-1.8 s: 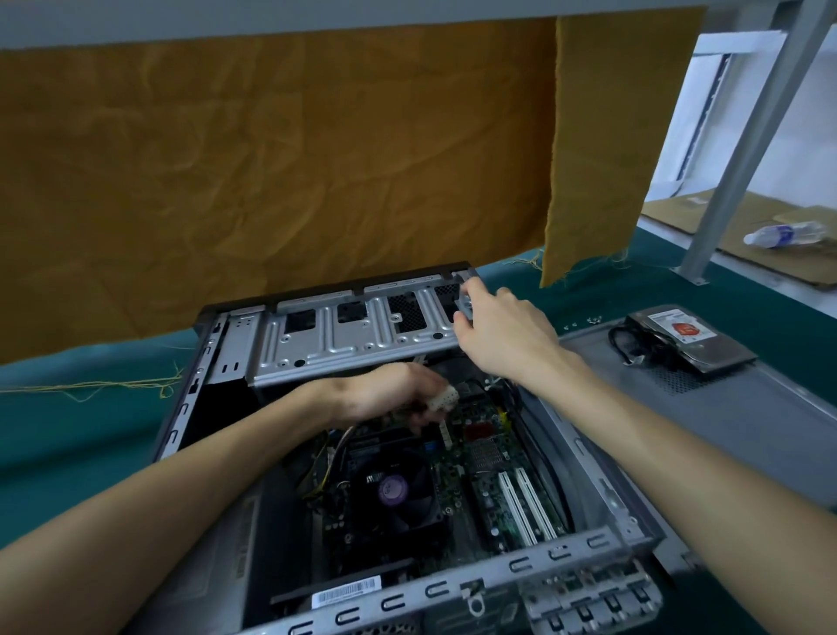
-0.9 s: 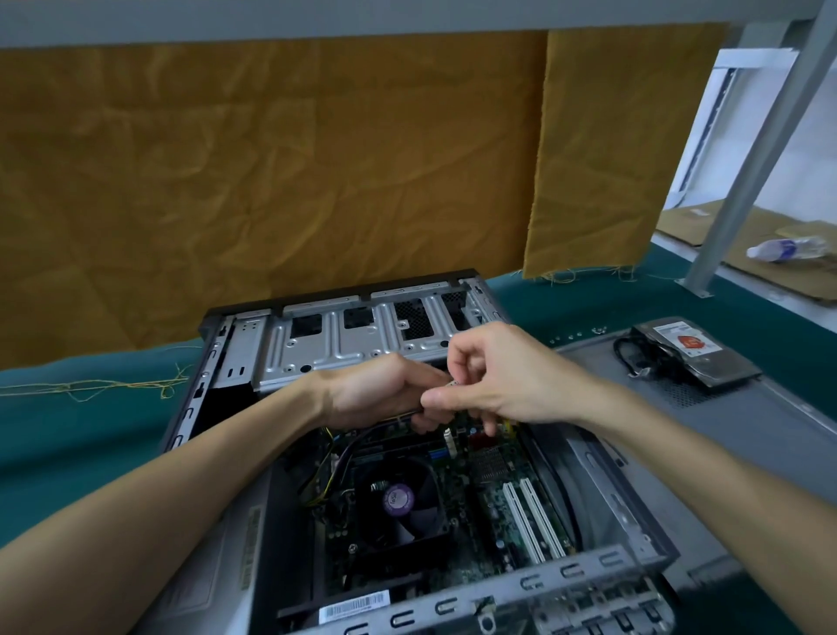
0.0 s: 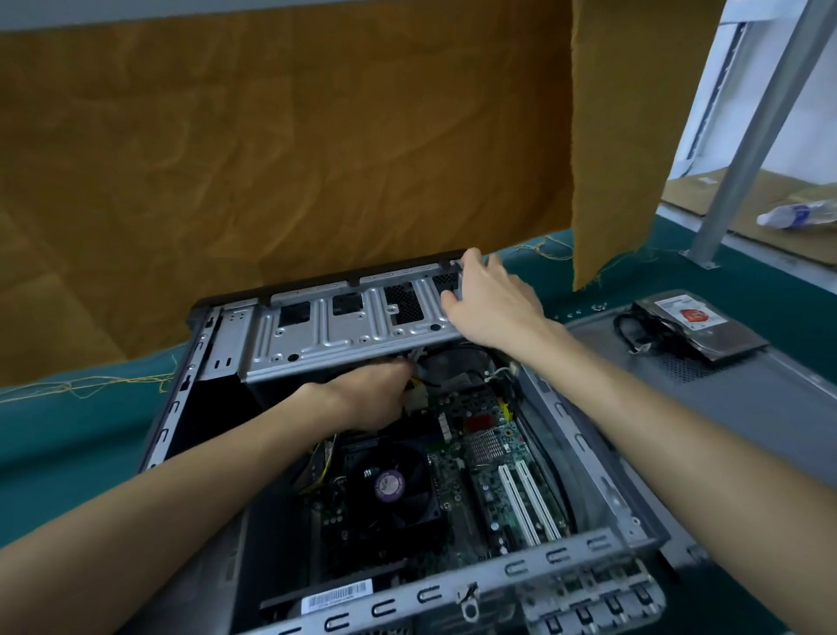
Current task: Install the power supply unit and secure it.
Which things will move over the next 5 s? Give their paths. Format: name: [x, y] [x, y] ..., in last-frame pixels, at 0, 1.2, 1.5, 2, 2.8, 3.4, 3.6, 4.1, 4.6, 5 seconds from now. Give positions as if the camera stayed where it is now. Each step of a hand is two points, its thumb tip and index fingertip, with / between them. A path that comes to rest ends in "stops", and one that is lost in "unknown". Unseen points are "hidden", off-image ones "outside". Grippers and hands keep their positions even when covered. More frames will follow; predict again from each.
power cable with wide white connector: [415, 395] [418, 400] [415, 397] [403, 395] [411, 396] [398, 404] [384, 404] [393, 396] [396, 395] [394, 401]
left hand: [410, 390]/[411, 387] [407, 388]/[409, 382] [393, 401]/[410, 381] [368, 412]/[409, 402] [372, 413]/[368, 423] [354, 409]/[385, 412] [335, 395]/[366, 393] [298, 351]/[322, 369] [297, 354]/[317, 330] [295, 357]/[316, 330]
right hand: [446, 289]/[467, 266] [450, 290]/[466, 275] [427, 308]/[424, 308] [449, 385]/[468, 416] [436, 386]/[447, 399] [420, 398]/[424, 391] [428, 394]/[411, 384] [419, 387]/[419, 387] [426, 397]/[425, 383] [411, 392]/[416, 399]

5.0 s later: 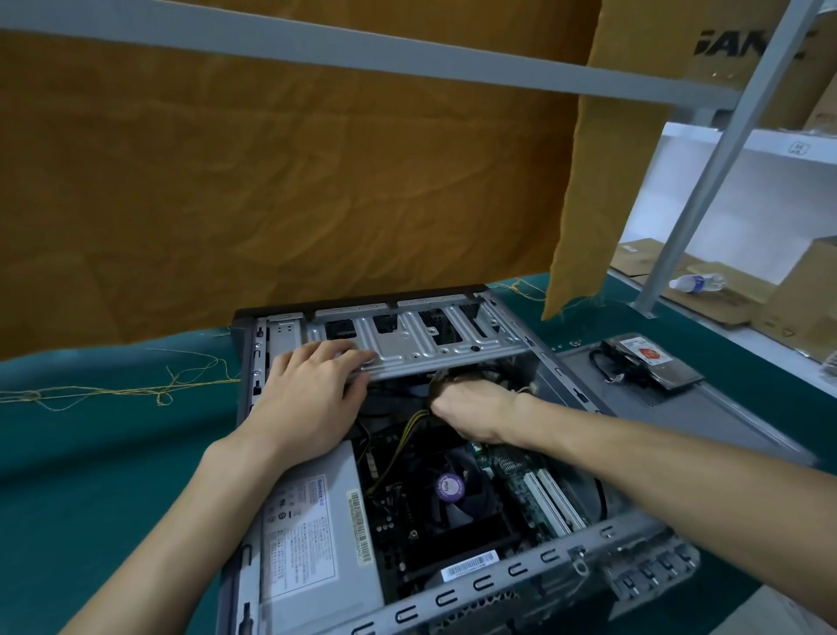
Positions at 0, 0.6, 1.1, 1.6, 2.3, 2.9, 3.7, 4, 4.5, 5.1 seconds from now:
power cable with wide white connector: [424, 416] [421, 414] [432, 423] [444, 433] [449, 413] [446, 416] [437, 442] [436, 444] [435, 446] hidden
power cable with small white connector: hidden hidden hidden hidden hidden hidden hidden [386, 423] [436, 411] [449, 396]
left hand: [366, 366]/[375, 344] [367, 369]/[376, 345] [366, 371]/[375, 346] [425, 417]/[427, 432] [430, 415]/[432, 430] [434, 422]/[423, 441] [368, 429]/[359, 433] [379, 437]/[381, 409] [442, 424]/[438, 409] [452, 402]/[442, 407]
right hand: [443, 407]/[443, 414] [450, 404]/[448, 411] [455, 414]/[430, 416] [485, 430]/[453, 436] [500, 421]/[478, 422] [488, 416]/[488, 425] [438, 432]/[445, 417] [439, 431]/[454, 414] [440, 435]/[445, 423] [443, 413]/[438, 394]

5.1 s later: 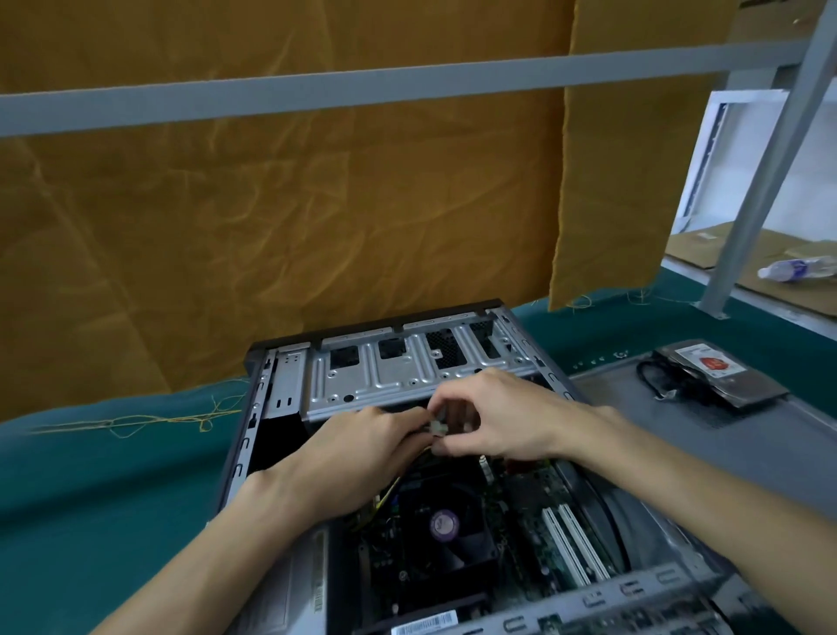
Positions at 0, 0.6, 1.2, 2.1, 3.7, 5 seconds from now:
power cable with small white connector: [438, 426] [420, 424] [435, 435] [428, 439] hidden hidden
left hand: [437, 434]/[432, 437] [420, 422]/[440, 439] [435, 430]/[431, 434] [432, 438]/[418, 445] [416, 444]/[419, 444] [419, 447]/[419, 445]
right hand: [430, 445]/[430, 423] [421, 438]/[428, 440] [435, 434]/[437, 444] [474, 466]/[452, 464] [473, 479]/[446, 450] [470, 472]/[443, 446]

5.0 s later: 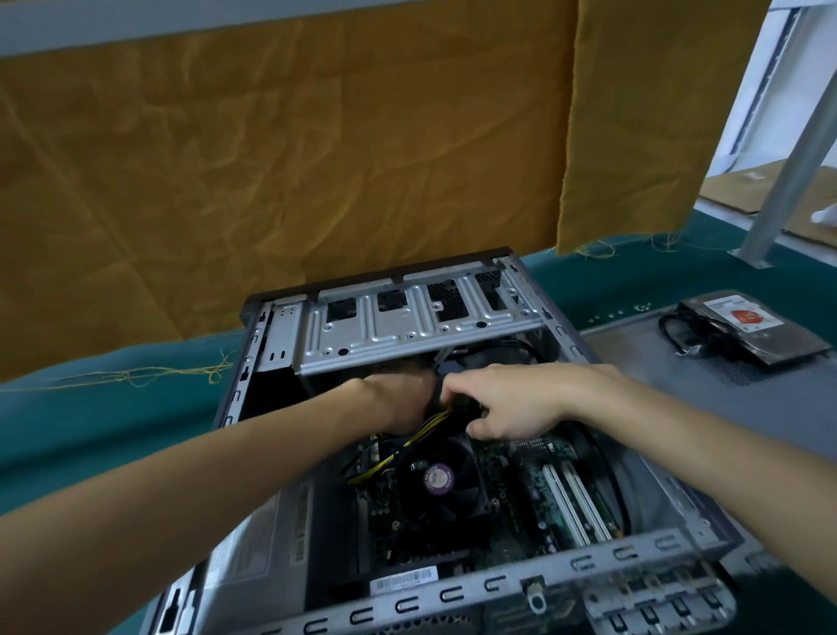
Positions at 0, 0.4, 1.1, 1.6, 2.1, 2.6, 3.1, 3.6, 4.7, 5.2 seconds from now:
power cable with wide white connector: [438, 419] [440, 418] [442, 406] [441, 407] hidden hidden hidden [434, 387] stops
left hand: [419, 401]/[420, 399] [420, 397]/[434, 389] [416, 391]/[429, 377] [424, 387]/[428, 382] [448, 369]/[443, 368] [459, 384]/[445, 377] [454, 379]/[443, 381] [423, 388]/[420, 377] [354, 428]/[369, 405] [216, 474]/[242, 457]
right hand: [468, 427]/[441, 401] [467, 427]/[445, 404] [477, 422]/[477, 403] [473, 427]/[471, 402] [500, 376]/[490, 392] [496, 302]/[493, 329] [502, 301]/[525, 279] [503, 305]/[527, 278] [413, 345]/[411, 353] [268, 421]/[295, 422]

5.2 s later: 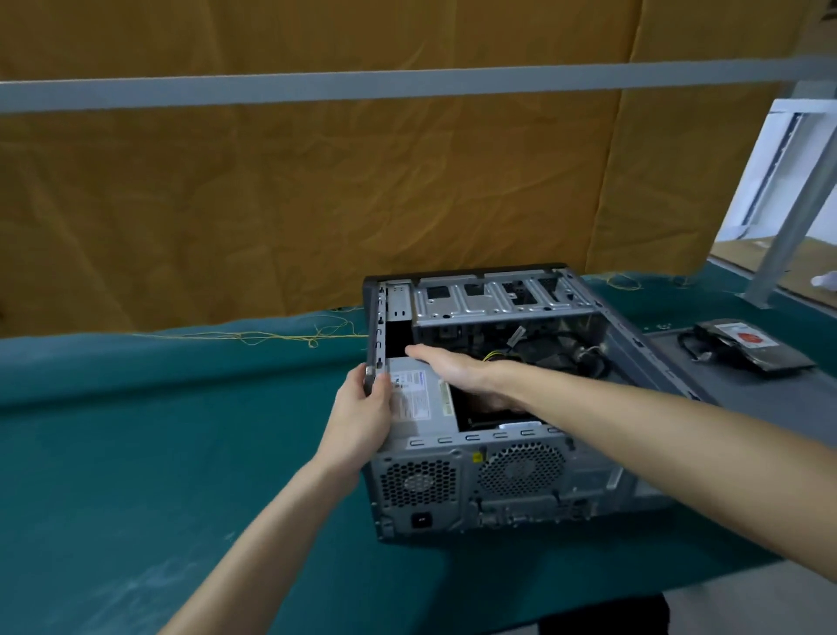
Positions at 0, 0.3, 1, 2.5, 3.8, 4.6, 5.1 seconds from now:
white-handled screwdriver: hidden hidden hidden hidden [672, 313] [754, 315] [756, 319]
left hand: [383, 370]/[389, 369] [378, 367]/[363, 354] [374, 370]/[359, 356] [630, 322]/[627, 306] [619, 299]/[622, 307] [661, 315]/[677, 307] [665, 325]/[672, 328]
right hand: [409, 347]/[410, 362] [408, 351]/[411, 373] [397, 343]/[417, 367] [697, 352]/[686, 359] [661, 327]/[670, 322] [752, 318]/[757, 326] [757, 324]/[760, 327]

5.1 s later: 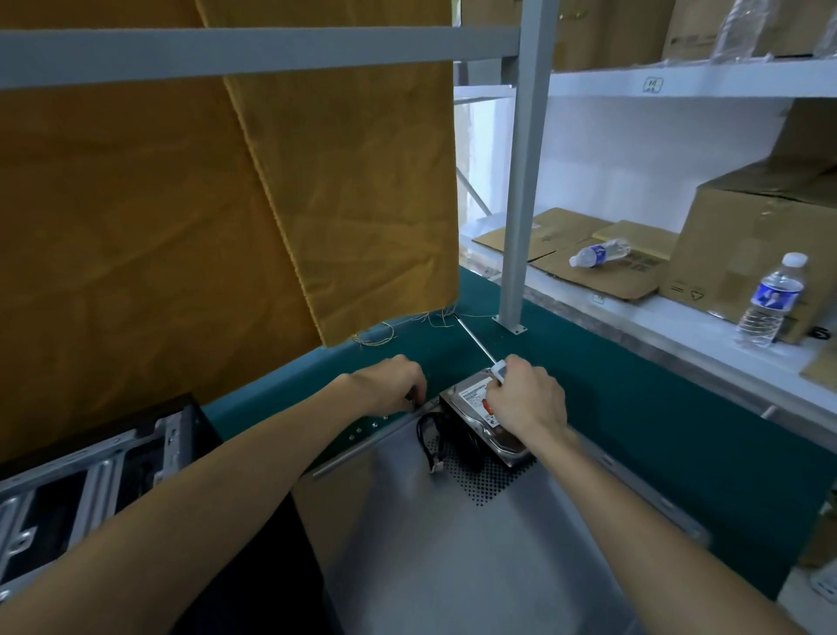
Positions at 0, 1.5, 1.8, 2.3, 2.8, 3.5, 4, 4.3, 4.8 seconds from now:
white-handled screwdriver: [498, 371] [477, 423] [472, 464] [302, 597] hidden hidden hidden hidden hidden
left hand: [408, 402]/[418, 401] [400, 491]/[400, 490] [418, 461]/[396, 474] [156, 377]/[237, 392] unknown
right hand: [500, 378]/[505, 381] [467, 434]/[471, 442] [455, 474]/[459, 484] [260, 601]/[292, 576] unknown

